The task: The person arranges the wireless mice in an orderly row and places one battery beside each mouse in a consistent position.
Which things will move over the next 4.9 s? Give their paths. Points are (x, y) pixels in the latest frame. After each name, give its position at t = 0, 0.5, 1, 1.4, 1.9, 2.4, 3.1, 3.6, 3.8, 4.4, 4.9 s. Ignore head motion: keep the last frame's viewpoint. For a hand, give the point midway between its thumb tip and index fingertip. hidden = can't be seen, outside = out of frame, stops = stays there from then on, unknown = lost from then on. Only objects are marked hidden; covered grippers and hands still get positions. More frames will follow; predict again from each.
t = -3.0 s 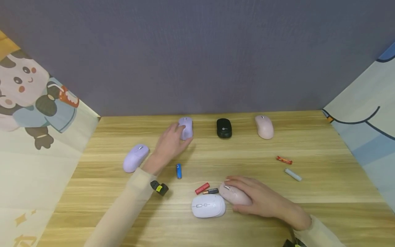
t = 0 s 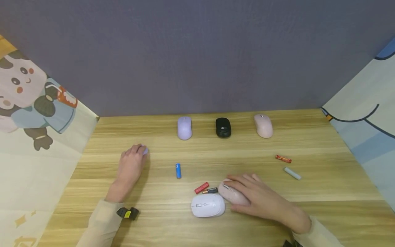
pink wireless mouse: (235, 194) (234, 195) (235, 194) (235, 194) (238, 187) (251, 170) (264, 154) (268, 151) (269, 151) stops
right hand: (229, 198) (228, 197) (229, 196) (230, 196) (233, 189) (247, 170) (262, 152) (268, 149) (269, 148) stops

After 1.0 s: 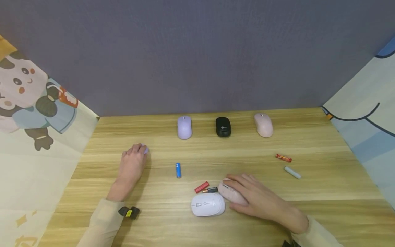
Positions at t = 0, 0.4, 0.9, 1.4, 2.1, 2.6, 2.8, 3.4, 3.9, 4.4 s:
pink wireless mouse: (235, 193) (234, 193) (237, 186) (250, 170) (264, 153) (268, 151) (269, 151) (271, 151) stops
right hand: (229, 196) (229, 195) (233, 188) (246, 169) (262, 152) (267, 148) (269, 147) (271, 147) stops

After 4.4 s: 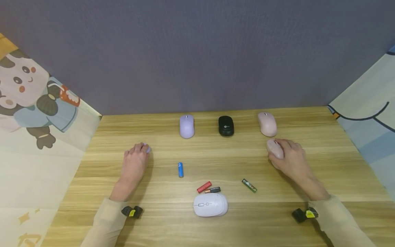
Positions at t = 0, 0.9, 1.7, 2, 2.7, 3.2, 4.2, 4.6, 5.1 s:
right hand: (276, 148) (277, 148) (276, 147) (273, 149) (258, 156) (241, 168) (221, 196) (217, 203) (215, 208)

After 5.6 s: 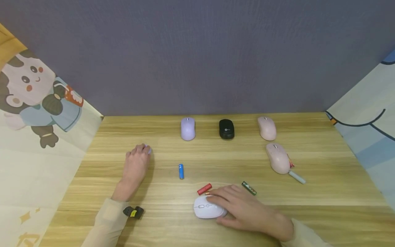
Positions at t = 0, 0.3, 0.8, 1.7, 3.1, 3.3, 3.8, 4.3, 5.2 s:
white wireless mouse: (210, 207) (210, 206) (210, 206) (210, 208) (225, 174) (229, 170) (234, 160) (236, 157) (233, 156)
right hand: (213, 212) (212, 213) (211, 213) (211, 212) (227, 178) (230, 173) (236, 161) (238, 157) (238, 157)

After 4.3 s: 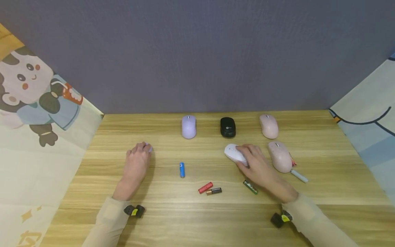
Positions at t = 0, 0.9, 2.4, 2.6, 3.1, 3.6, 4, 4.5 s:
right hand: (239, 156) (239, 156) (235, 157) (236, 156) (236, 156) (238, 158) (242, 161) (248, 162)

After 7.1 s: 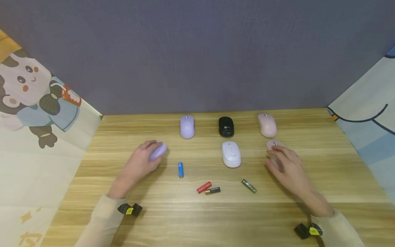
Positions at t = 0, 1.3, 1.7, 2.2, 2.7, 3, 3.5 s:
purple wireless mouse: (154, 154) (185, 154) (189, 154) (191, 154) (191, 153) (191, 152) (182, 155)
blue battery: (181, 170) (181, 170) (183, 172) (185, 172) (188, 171) (191, 169) (198, 166)
left hand: (163, 150) (193, 150) (197, 150) (198, 150) (199, 149) (198, 147) (188, 148)

